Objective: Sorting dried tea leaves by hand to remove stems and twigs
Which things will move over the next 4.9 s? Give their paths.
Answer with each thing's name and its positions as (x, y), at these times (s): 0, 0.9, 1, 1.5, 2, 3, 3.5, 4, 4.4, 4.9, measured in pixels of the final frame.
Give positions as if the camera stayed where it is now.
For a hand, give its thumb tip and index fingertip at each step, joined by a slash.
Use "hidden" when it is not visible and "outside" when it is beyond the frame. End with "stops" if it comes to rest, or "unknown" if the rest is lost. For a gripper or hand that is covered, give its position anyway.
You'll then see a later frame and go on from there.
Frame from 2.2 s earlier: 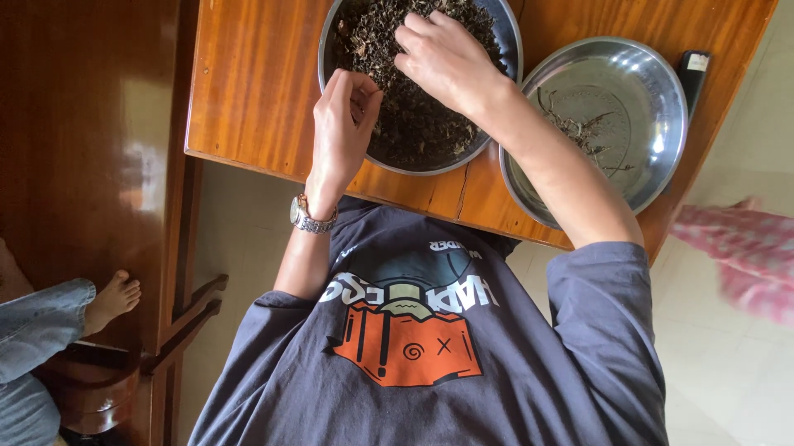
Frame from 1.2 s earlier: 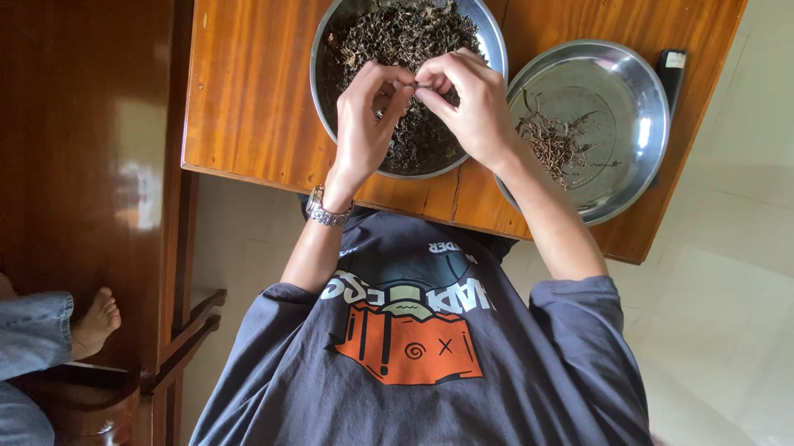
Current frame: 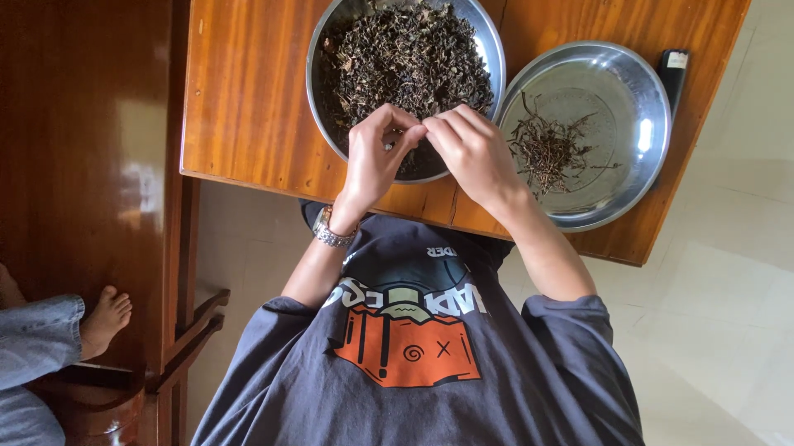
left hand: (421, 125)/(416, 126) (397, 88)/(382, 35) (394, 95)/(386, 47) (400, 134)/(402, 122) (365, 53)/(355, 38) (368, 46)/(355, 53) (371, 41)/(350, 57) (355, 59)/(341, 71) (377, 68)/(370, 75) (387, 61)/(383, 70)
right hand: (428, 132)/(427, 128) (539, 137)/(548, 119) (508, 125)/(516, 102) (404, 84)/(388, 24) (420, 70)/(403, 40) (421, 52)/(415, 47) (412, 55)/(410, 48) (419, 48)/(416, 48) (403, 67)/(407, 65) (409, 77)/(414, 76)

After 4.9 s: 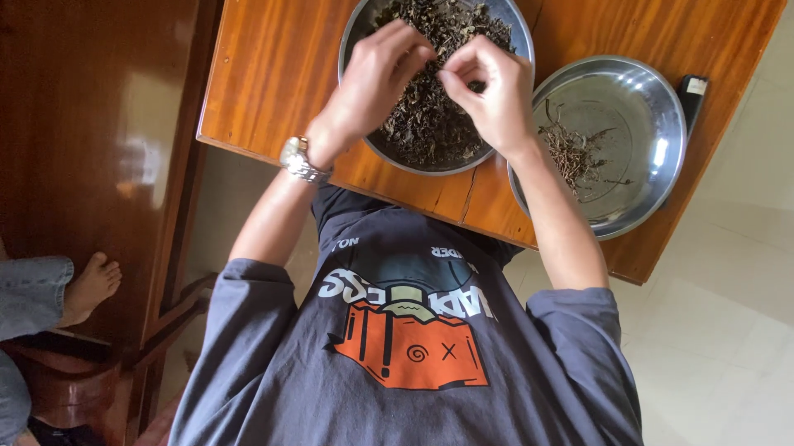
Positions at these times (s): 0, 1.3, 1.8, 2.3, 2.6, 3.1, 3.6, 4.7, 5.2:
thin brown tea stem: (437, 69) (429, 113) (441, 122) (587, 157) hidden hidden hidden hidden hidden
left hand: (427, 52)/(422, 60) (421, 115)/(411, 112) (438, 120)/(429, 128) (399, 104)/(388, 83) (399, 94)/(388, 93) (409, 107)/(391, 100) (402, 83)/(393, 69) (392, 92)/(394, 76) (400, 105)/(392, 87)
right hand: (445, 70)/(450, 70) (431, 132)/(439, 115) (440, 132)/(444, 129) (593, 155)/(594, 149) (516, 122)/(521, 108) (449, 92)/(449, 72) (466, 70)/(462, 64) (458, 85)/(466, 66) (456, 81)/(462, 74)

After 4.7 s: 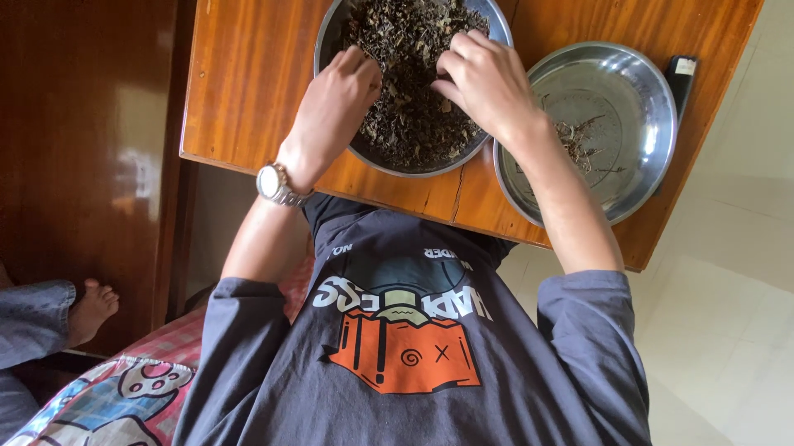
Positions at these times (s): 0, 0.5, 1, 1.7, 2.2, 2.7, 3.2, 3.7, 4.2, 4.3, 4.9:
left hand: (374, 96)/(375, 80) (383, 109)/(373, 91) (405, 85)/(407, 77) (410, 84)/(410, 71) (401, 76)/(392, 68) (415, 89)/(407, 74) (402, 83)/(404, 73) (382, 72)/(409, 64) (398, 72)/(402, 73) (397, 79)/(402, 74) (395, 107)/(396, 104)
right hand: (441, 83)/(447, 64) (439, 79)/(443, 72) (506, 86)/(508, 85) (504, 123)/(507, 117) (440, 79)/(443, 73) (448, 80)/(441, 67) (508, 97)/(509, 85) (555, 135)/(565, 130) (430, 89)/(435, 78) (426, 82)/(434, 79) (435, 86)/(435, 83)

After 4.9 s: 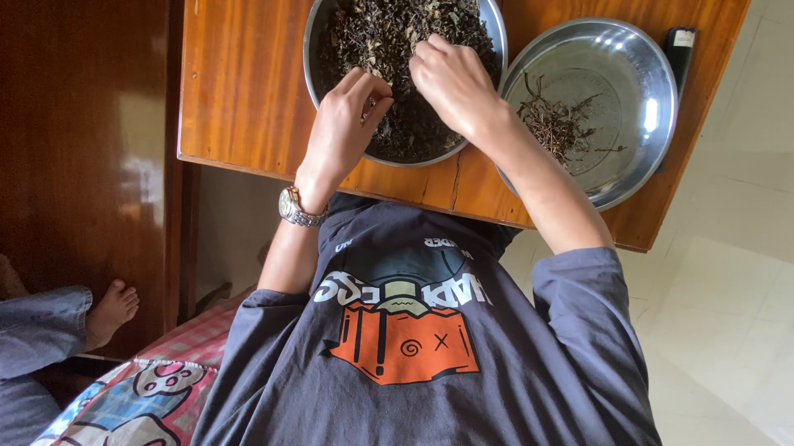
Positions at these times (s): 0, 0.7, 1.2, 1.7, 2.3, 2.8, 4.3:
thin brown tea stem: hidden (417, 69) (465, 93) (595, 106) hidden hidden hidden
left hand: (386, 99)/(387, 96) (409, 80)/(409, 74) (458, 109)/(465, 94) (529, 165)/(558, 153) (521, 172)/(510, 164) (401, 30)/(390, 12) (377, 96)/(380, 67)
right hand: (427, 76)/(427, 72) (426, 65)/(426, 61) (472, 99)/(471, 97) (607, 108)/(604, 110) (416, 26)/(422, 18) (437, 5)/outside (401, 31)/(404, 27)

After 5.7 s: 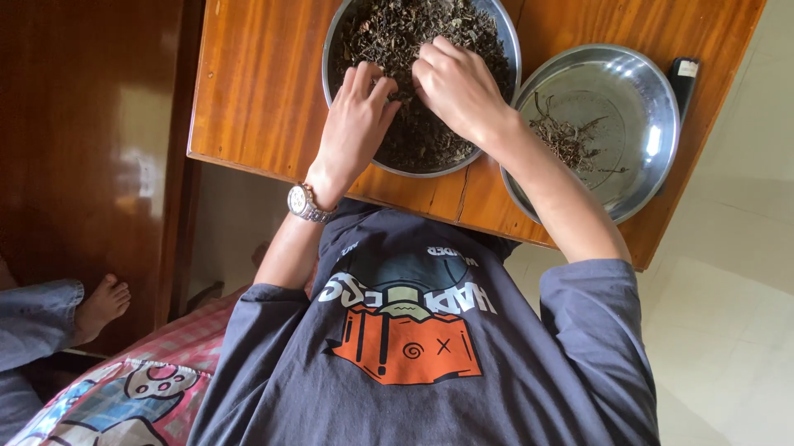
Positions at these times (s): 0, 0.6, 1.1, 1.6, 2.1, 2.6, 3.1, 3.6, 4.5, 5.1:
left hand: (396, 102)/(390, 89) (402, 87)/(399, 87) (402, 91)/(414, 82) (410, 96)/(406, 91) (409, 94)/(402, 98) (395, 102)/(403, 83) (402, 94)/(402, 93) (409, 97)/(404, 98) (463, 138)/(496, 120) (410, 92)/(424, 88)
right hand: (432, 77)/(428, 74) (559, 141)/(562, 142) (556, 141)/(562, 144) (455, 90)/(444, 80) (453, 78)/(449, 68) (518, 108)/(532, 108) (573, 161)/(582, 162) (554, 154)/(562, 157) (559, 169)/(567, 164) (471, 99)/(474, 82)

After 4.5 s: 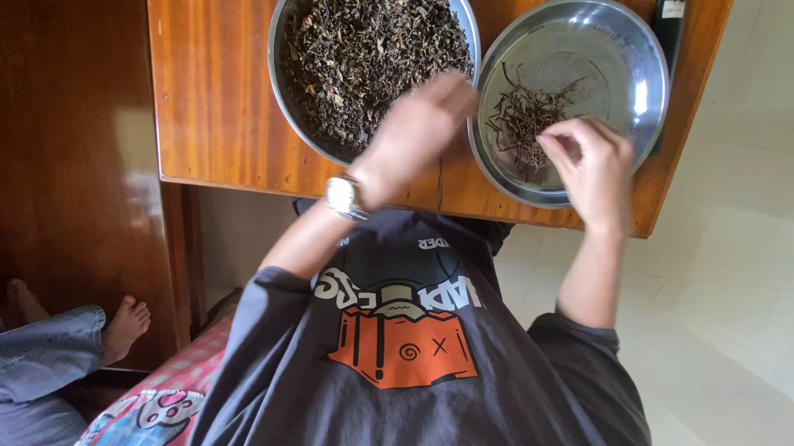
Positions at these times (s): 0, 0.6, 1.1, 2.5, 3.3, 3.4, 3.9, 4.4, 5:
thin brown tea stem: hidden hidden hidden hidden (398, 102) (400, 109) (484, 109) (539, 136) (543, 143)
left hand: (434, 121)/(466, 97) (374, 80)/(386, 74) (365, 76)/(364, 82) (364, 105)/(354, 112) (391, 109)/(382, 112) (394, 115)/(390, 117) (446, 112)/(443, 108) (403, 83)/outside (362, 21)/(382, 21)
right hand: (540, 141)/(547, 134) (437, 79)/(436, 60) (437, 69)/(428, 58) (434, 64)/(431, 61) (407, 104)/(406, 99) (413, 109)/(409, 106) (490, 108)/(488, 108) (544, 136)/(545, 136) (549, 143)/(547, 148)

